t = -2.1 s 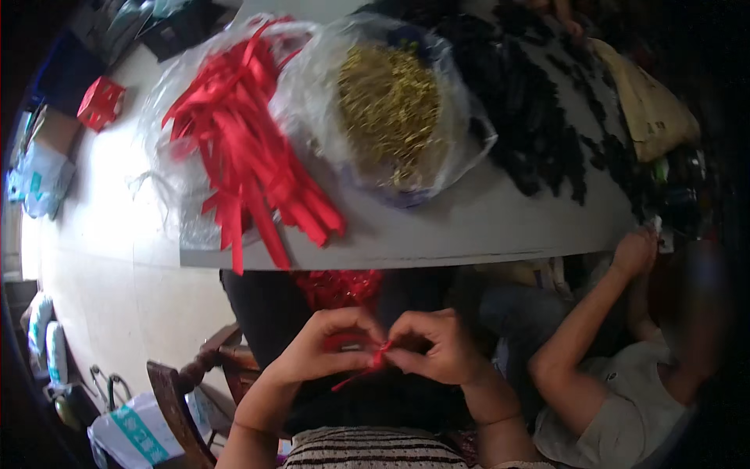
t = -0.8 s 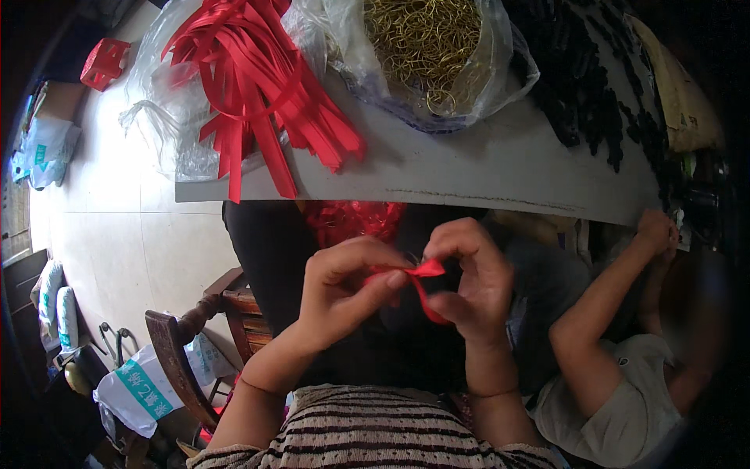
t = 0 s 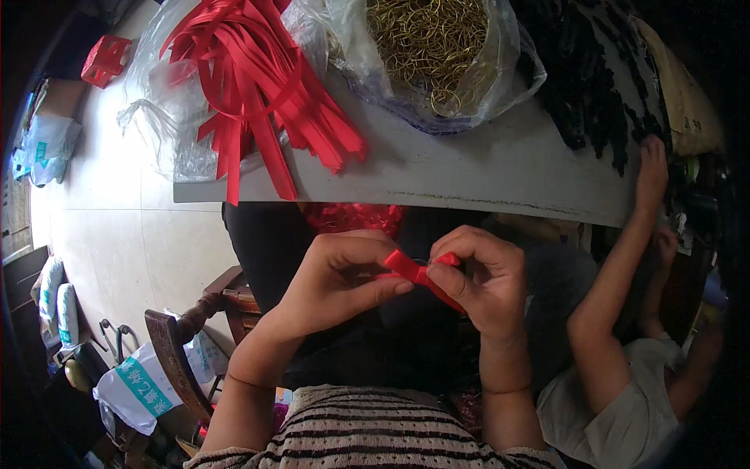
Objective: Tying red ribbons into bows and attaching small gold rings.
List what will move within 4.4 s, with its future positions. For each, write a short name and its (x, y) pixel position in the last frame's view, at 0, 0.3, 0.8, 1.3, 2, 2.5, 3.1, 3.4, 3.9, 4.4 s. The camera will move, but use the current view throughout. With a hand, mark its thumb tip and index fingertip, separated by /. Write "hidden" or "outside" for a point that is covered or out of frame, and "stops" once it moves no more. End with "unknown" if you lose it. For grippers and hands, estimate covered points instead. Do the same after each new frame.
red satin ribbon: (420, 274) (418, 277) (420, 294) (387, 271) (412, 299) hidden hidden hidden hidden hidden
red satin ribbon: hidden hidden hidden hidden hidden hidden (311, 207) (356, 220) (370, 237) (412, 266)
left hand: (407, 290)/(406, 276) (413, 281)/(403, 272) (405, 297)/(379, 306) (408, 278)/(409, 270) (401, 293)/(372, 308) (362, 252)/(360, 242) (292, 206)/(306, 189) (361, 257)/(359, 245) (367, 253)/(365, 198) (401, 278)/(384, 205)
right hand: (427, 272)/(440, 269) (429, 270)/(435, 275) (433, 292)/(444, 286) (418, 294)/(414, 290) (422, 291)/(433, 294) (292, 209)/(280, 183) (345, 249)/(360, 247) (361, 249)/(366, 213) (380, 363)/(376, 344) (428, 240)/(442, 241)

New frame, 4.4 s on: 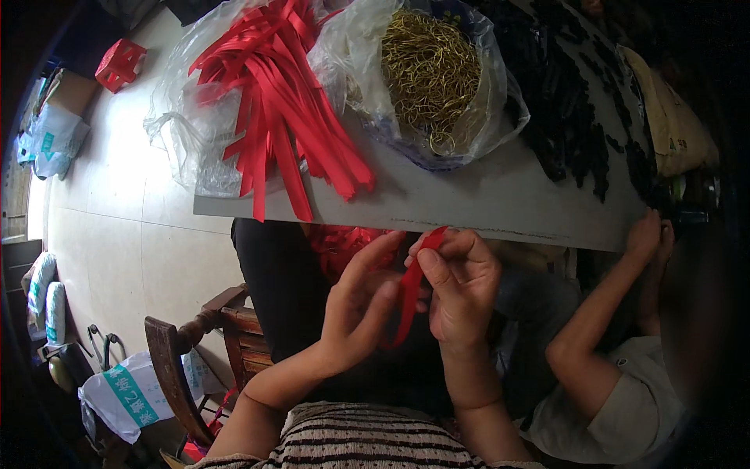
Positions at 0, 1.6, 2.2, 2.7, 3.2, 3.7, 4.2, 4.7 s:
red satin ribbon: (411, 281) (401, 307) (401, 312) (390, 351) (386, 314) (383, 306) (387, 291) (405, 291)
small gold wire ring: hidden hidden hidden hidden hidden hidden (451, 195) (424, 250)
left hand: (401, 292)/(388, 230) (402, 323)/(404, 268) (395, 319)/(395, 310) (390, 309)/(395, 301) (393, 322)/(393, 299) (390, 310)/(391, 299) (397, 295)/(396, 281) (415, 300)/(413, 285)
right hand: (425, 259)/(437, 260) (425, 306)/(420, 295) (411, 315)/(405, 305) (415, 323)/(420, 317) (413, 313)/(410, 284) (438, 274)/(440, 265) (456, 177)/(463, 180) (441, 250)/(449, 245)

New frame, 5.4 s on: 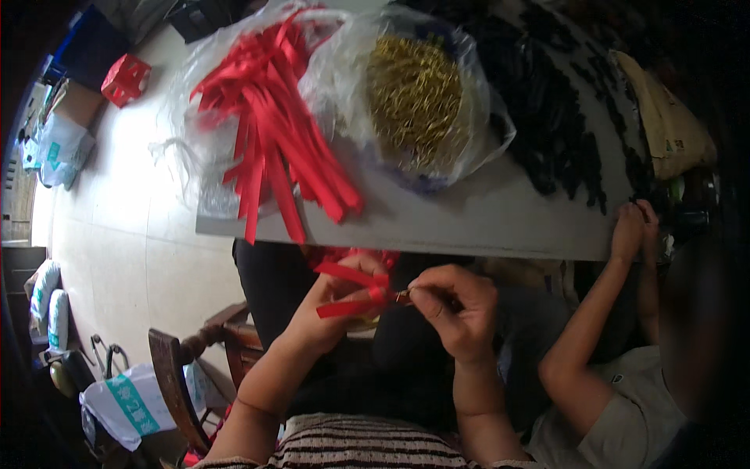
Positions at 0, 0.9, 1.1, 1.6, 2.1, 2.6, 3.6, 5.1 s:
red satin ribbon: (374, 290) (386, 311) (388, 338) (394, 319) (405, 311) (406, 319) (408, 312) (376, 321)
left hand: (381, 292)/(380, 281) (383, 308)/(384, 295) (384, 339)/(387, 325) (389, 317)/(387, 299) (384, 319)/(385, 302) (385, 330)/(388, 318) (384, 311)/(381, 310) (374, 323)/(374, 319)
right hand: (415, 292)/(416, 288) (409, 323)/(408, 314) (399, 341)/(401, 335) (399, 331)/(407, 318) (419, 317)/(426, 310) (428, 323)/(404, 298) (401, 314)/(417, 312) (398, 322)/(400, 329)

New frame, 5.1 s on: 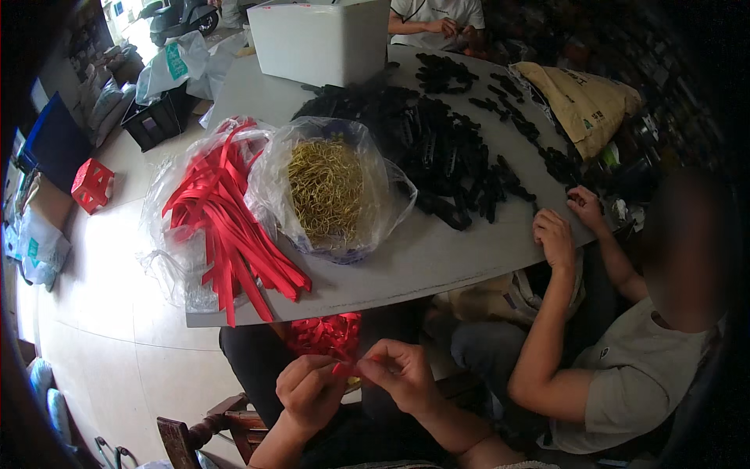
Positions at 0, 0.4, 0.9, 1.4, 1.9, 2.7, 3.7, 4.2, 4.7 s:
red satin ribbon: (343, 368) (347, 369) (348, 372) (357, 384) (354, 373) (365, 363) hidden hidden hidden
red satin ribbon: hidden hidden hidden hidden hidden hidden hidden (294, 341) (335, 359)
left hand: (343, 371)/(340, 366) (351, 375)/(352, 372) (347, 376)/(351, 377) (350, 381)/(343, 392) (357, 382)/(352, 375) (360, 366)/(359, 369) (328, 363)/(327, 355) (272, 306)/(284, 298) (333, 352)/(343, 344)
right hand: (361, 365)/(365, 371) (359, 368)/(366, 367) (356, 373)/(364, 368) (363, 380)/(370, 377) (360, 380)/(370, 372) (368, 361)/(377, 352) (253, 318)/(246, 307) (337, 404)/(336, 400) (334, 346)/(336, 338)

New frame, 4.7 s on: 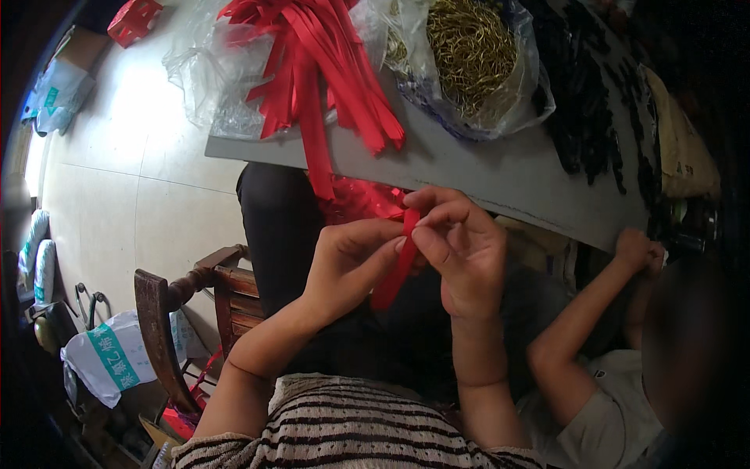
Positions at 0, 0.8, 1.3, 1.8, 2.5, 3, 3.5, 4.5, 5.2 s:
red satin ribbon: (403, 252) (383, 246) (398, 258) (450, 226) (429, 243) (412, 302) (412, 294) (407, 310) (393, 285)
left hand: (403, 242)/(416, 236) (387, 245)/(401, 239) (402, 256)/(413, 257) (399, 269)/(421, 247) (399, 279)/(417, 234) (409, 315)/(415, 295) (404, 301)/(405, 291) (402, 277)/(408, 274) (394, 285)/(397, 276)
right hand: (414, 236)/(420, 226) (423, 147)/(426, 134) (405, 242)/(414, 232) (484, 197)/(491, 194) (413, 267)/(420, 247) (431, 302)/(427, 298) (415, 301)/(421, 290) (421, 316)/(432, 307) (442, 253)/(442, 246)

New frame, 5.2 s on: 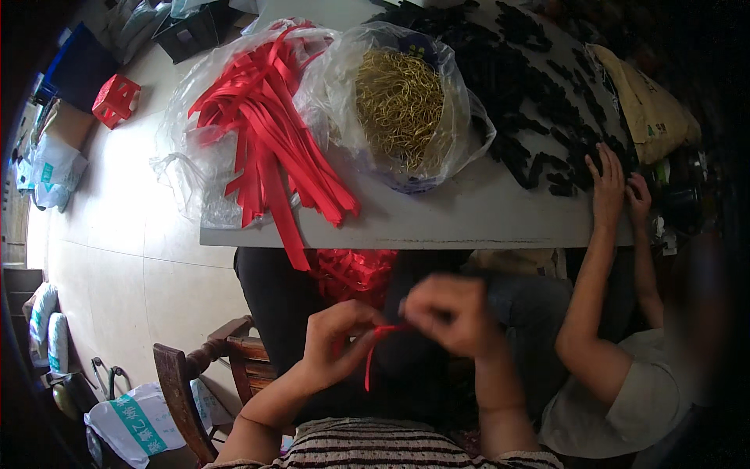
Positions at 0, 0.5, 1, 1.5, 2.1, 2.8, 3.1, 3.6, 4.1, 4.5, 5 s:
red satin ribbon: (381, 333) (388, 333) (394, 319) (393, 304) (369, 314) (374, 290) (399, 309) (392, 303) (401, 330) (411, 311) (419, 309)
small gold wire ring: hidden hidden (438, 143) (400, 274) (404, 286) (399, 293) (403, 290) (398, 291) (411, 316) (417, 292) (418, 299)
left hand: (382, 332)/(383, 324) (387, 333)/(388, 325) (387, 321)/(392, 309) (392, 308)/(397, 292) (379, 312)/(382, 308) (381, 289)/(379, 282) (398, 311)/(402, 301) (391, 302)/(389, 290) (393, 327)/(398, 314) (406, 310)/(403, 293) (395, 310)/(397, 293)
right hand: (417, 298)/(416, 292) (423, 158)/(428, 152) (440, 145)/(442, 141) (413, 276)/(426, 276) (423, 275)/(412, 274) (412, 294)/(413, 289) (408, 283)/(407, 273) (419, 305)/(415, 294) (414, 329)/(417, 321) (409, 323)/(420, 316) (428, 312)/(436, 304)

